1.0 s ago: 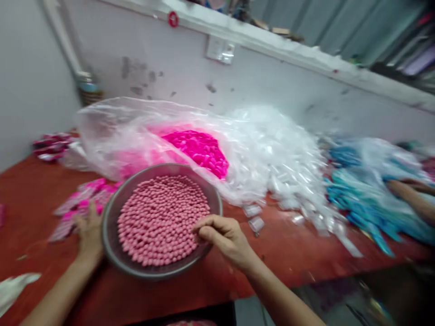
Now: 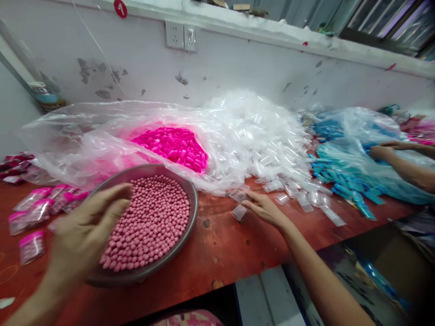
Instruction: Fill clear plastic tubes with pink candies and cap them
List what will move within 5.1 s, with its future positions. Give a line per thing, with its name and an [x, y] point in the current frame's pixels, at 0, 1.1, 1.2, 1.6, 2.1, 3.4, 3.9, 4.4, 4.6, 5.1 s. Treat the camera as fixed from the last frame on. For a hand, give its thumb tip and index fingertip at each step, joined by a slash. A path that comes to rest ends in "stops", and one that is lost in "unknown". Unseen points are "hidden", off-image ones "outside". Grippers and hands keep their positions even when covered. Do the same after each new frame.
clear plastic tube: [239, 213] [203, 250] [207, 245] [211, 224] [215, 233] [213, 238] hidden hidden hidden [125, 205]
clear plastic tube: [238, 195] [207, 246] [213, 244] [214, 223] [219, 231] [217, 250] hidden hidden hidden hidden
clear plastic tube: hidden [240, 214] [237, 214] [231, 216] [214, 236] [214, 268] hidden hidden hidden hidden
left hand: [126, 203]/[125, 187] [222, 254]/[215, 230] [225, 250]/[220, 234] [229, 229]/[218, 223] [225, 240]/[222, 226] unknown
right hand: [242, 202]/[235, 197] [228, 242]/[214, 226] [243, 221]/[229, 208] [235, 228]/[230, 210] [247, 191]/[243, 183] [197, 278]/[188, 230] [152, 200]/[152, 202] unknown

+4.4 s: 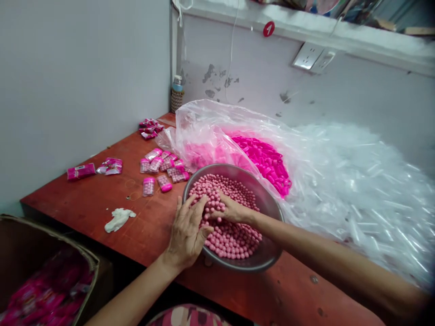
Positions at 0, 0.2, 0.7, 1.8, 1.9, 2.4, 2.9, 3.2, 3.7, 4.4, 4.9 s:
clear plastic tube: hidden hidden [215, 191] [216, 191] [212, 191] [211, 195] [212, 195] [217, 196] [218, 191] [232, 197] [229, 207]
pink plastic cap: hidden hidden hidden hidden hidden hidden hidden [286, 163] [232, 190] [251, 190] [241, 204]
left hand: [211, 226]/[207, 198] [212, 220]/[210, 201] [229, 210]/[228, 197] [231, 191]/[227, 180] [230, 189]/[225, 179] [231, 188]/[231, 184] [231, 188]/[231, 184] [232, 189]/[235, 184] [228, 185]/[228, 184] [238, 196]/[244, 195] [237, 205]/[243, 203]

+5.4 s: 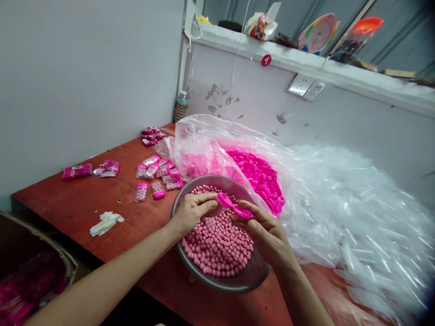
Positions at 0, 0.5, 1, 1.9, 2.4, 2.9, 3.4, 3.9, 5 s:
clear plastic tube: [214, 207] [222, 217] [219, 206] [143, 171] stops
clear plastic tube: hidden hidden hidden [206, 208] [219, 223] [219, 210] [217, 210] [217, 209] [220, 211]
pink plastic cap: [226, 201] [229, 215] [224, 205] hidden hidden hidden hidden hidden hidden
left hand: [219, 203]/[225, 196] [223, 214]/[230, 210] [220, 208]/[226, 207] [203, 197]/[206, 185] [227, 220]/[231, 198] [234, 218]/[233, 217] [229, 209]/[229, 205] [225, 207]/[226, 204] [226, 214]/[233, 205]
right hand: [247, 217]/[240, 202] [234, 214]/[225, 207] [227, 198]/[219, 196] [208, 215]/[211, 210] [228, 232]/[226, 218] [238, 232]/[239, 226] unknown

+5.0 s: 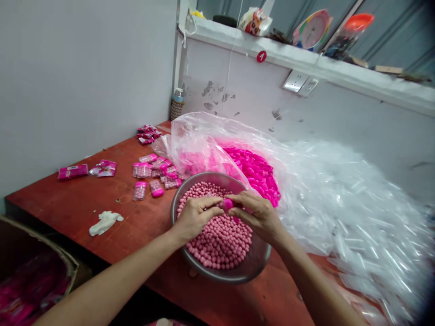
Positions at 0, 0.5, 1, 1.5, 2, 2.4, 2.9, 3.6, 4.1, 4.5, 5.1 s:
clear plastic tube: [219, 207] [218, 217] [214, 205] [221, 214] [205, 178] [165, 190] [101, 210] stops
clear plastic tube: hidden [209, 201] [209, 201] [209, 201] [209, 201] [208, 202] [214, 194] [205, 207] [224, 205] [228, 210] [233, 212]
pink plastic cap: [228, 205] [226, 216] [225, 201] [230, 211] [211, 171] [165, 186] [88, 212] stops
left hand: [225, 210]/[232, 200] [226, 215]/[231, 216] [220, 203]/[226, 196] [222, 208]/[229, 201] [203, 173]/[205, 166] [189, 174]/[190, 165] [213, 199]/[217, 189] [206, 191]/[208, 183] [224, 211]/[230, 205] [233, 214]/[234, 211] [231, 209]/[235, 205]
right hand: [231, 210]/[224, 197] [229, 221]/[219, 205] [249, 205]/[243, 199] [230, 203]/[226, 199] [226, 182]/[221, 184] [213, 202]/[211, 192] [217, 200]/[218, 194] [215, 225]/[215, 228] [228, 212]/[229, 206] [238, 212]/[230, 203] [268, 179]/[262, 177]

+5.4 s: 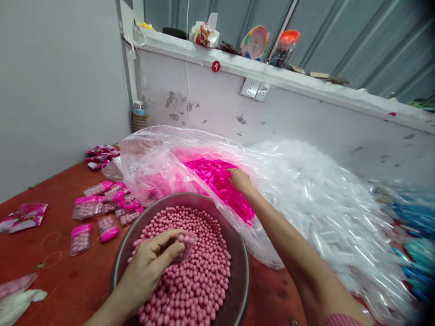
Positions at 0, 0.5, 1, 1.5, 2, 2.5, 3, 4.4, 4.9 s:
clear plastic tube: [184, 246] [173, 240] [172, 261] [169, 264] [171, 266] [167, 276] [162, 257] hidden hidden
clear plastic tube: hidden hidden hidden hidden hidden hidden hidden [190, 249] [179, 245]
pink plastic cap: hidden [234, 209] [193, 276] [184, 251] [186, 252] [189, 259] [181, 239] hidden hidden
left hand: [185, 242]/[191, 230] [174, 236]/[181, 225] [179, 249]/[186, 241] [180, 257]/[191, 250] [181, 256]/[191, 247] [183, 264]/[193, 244] [172, 243]/[181, 224] [186, 253]/[194, 240] [181, 241]/[186, 233]
right hand: [230, 177]/[226, 172] [221, 207]/[215, 200] [189, 257]/[184, 242] [193, 259]/[179, 240] [198, 264]/[181, 243] [195, 249]/[186, 241] [183, 233]/[175, 230] [196, 256]/[191, 246] [236, 190]/[233, 190]

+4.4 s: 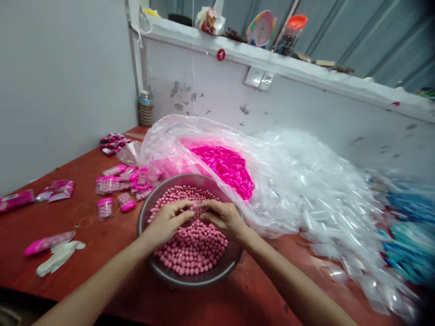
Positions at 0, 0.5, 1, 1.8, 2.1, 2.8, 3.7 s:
clear plastic tube: [198, 211] [189, 208] [189, 207] [192, 210] [188, 218] [186, 216] [183, 217]
left hand: [195, 212]/[201, 206] [191, 204]/[195, 200] [190, 204]/[194, 199] [195, 212]/[202, 205] [192, 215]/[198, 217] [190, 212]/[198, 204] [187, 213]/[195, 202]
right hand: [203, 215]/[199, 209] [237, 171]/[234, 172] [228, 161]/[229, 160] [203, 209]/[193, 200] [201, 220]/[190, 208] [221, 201]/[203, 201] [196, 206]/[189, 203]

